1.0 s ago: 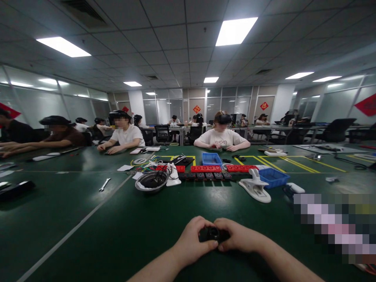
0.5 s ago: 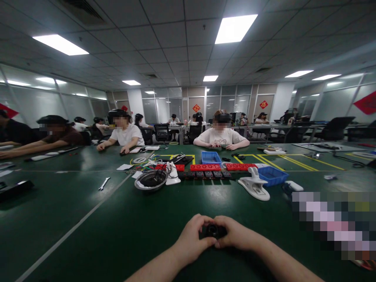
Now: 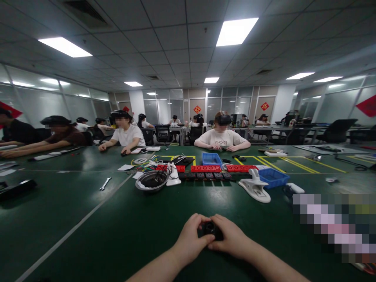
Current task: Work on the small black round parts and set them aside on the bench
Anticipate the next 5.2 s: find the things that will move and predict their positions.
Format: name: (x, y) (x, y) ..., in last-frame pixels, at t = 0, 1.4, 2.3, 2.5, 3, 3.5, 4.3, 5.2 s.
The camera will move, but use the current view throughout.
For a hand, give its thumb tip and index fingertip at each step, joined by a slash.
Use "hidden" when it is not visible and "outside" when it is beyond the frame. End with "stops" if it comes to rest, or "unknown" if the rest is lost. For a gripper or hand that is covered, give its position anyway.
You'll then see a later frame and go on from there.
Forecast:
right hand: (211, 247)/(208, 230) (213, 250)/(209, 229) (214, 246)/(215, 236) (211, 238)/(213, 233) (214, 244)/(210, 233) (214, 243)/(210, 235) (207, 239)/(212, 230) (215, 243)/(212, 237)

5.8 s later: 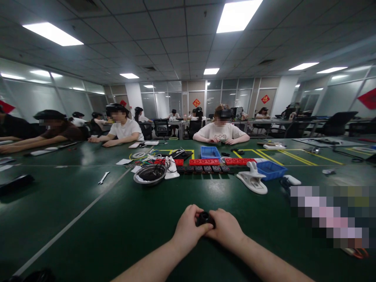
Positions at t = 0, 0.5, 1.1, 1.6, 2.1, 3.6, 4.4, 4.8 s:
left hand: (209, 226)/(204, 216) (210, 230)/(209, 216) (211, 231)/(206, 219) (210, 230)/(209, 218) (212, 232)/(208, 218) (212, 233)/(209, 219) (211, 233)/(209, 217) (213, 235)/(212, 219)
right hand: (206, 229)/(210, 223) (212, 234)/(205, 224) (207, 234)/(210, 223) (213, 237)/(207, 225) (213, 235)/(209, 226) (214, 238)/(209, 228) (208, 243)/(205, 221) (217, 238)/(209, 228)

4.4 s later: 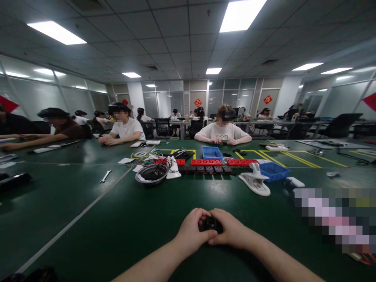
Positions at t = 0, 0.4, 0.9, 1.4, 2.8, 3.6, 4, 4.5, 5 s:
right hand: (211, 245)/(207, 222) (219, 239)/(211, 229) (216, 239)/(211, 228) (208, 240)/(209, 221) (208, 236)/(210, 222) (216, 237)/(211, 228) (215, 237)/(211, 229) (213, 239)/(213, 227) (211, 243)/(208, 220)

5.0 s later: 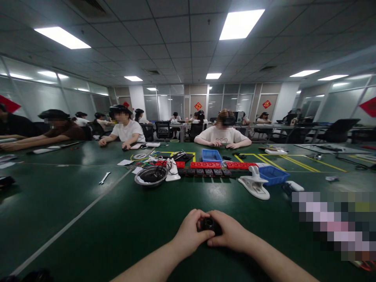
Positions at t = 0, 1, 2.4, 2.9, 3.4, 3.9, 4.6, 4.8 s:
left hand: (211, 235)/(210, 221) (213, 239)/(210, 224) (216, 242)/(212, 225) (212, 235)/(211, 222) stops
right hand: (211, 247)/(207, 224) (211, 244)/(211, 229) (215, 246)/(211, 231) (208, 247)/(212, 227) (218, 243)/(211, 234) (215, 241)/(212, 234) (210, 246)/(211, 226) (217, 246)/(210, 232)

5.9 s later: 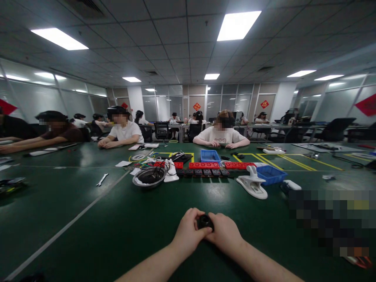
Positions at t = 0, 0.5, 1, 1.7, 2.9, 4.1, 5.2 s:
small black round plastic part: (204, 222) (205, 223) (205, 223) (209, 228) (209, 228) (208, 226) (206, 222)
left hand: (209, 230)/(205, 219) (210, 231)/(209, 219) (210, 231)/(208, 218) (213, 239)/(212, 225) (213, 241)/(211, 223) (213, 240)/(209, 223) (210, 233)/(205, 220)
right hand: (207, 232)/(209, 225) (266, 180)/(282, 170) (246, 188)/(249, 182) (216, 243)/(211, 233) (213, 246)/(208, 231) (213, 240)/(210, 234) (205, 235)/(210, 227)

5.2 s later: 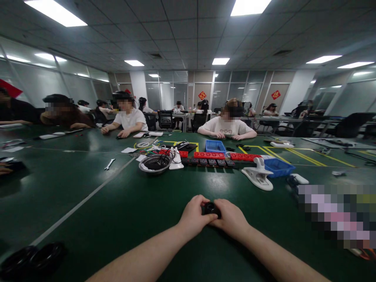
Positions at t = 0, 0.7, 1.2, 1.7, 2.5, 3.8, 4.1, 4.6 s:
right hand: (210, 221)/(214, 214) (216, 225)/(211, 215) (215, 225)/(213, 216) (211, 221)/(213, 211) (218, 225)/(212, 219) (215, 228)/(211, 215) (217, 223)/(213, 217) (216, 223)/(215, 217)

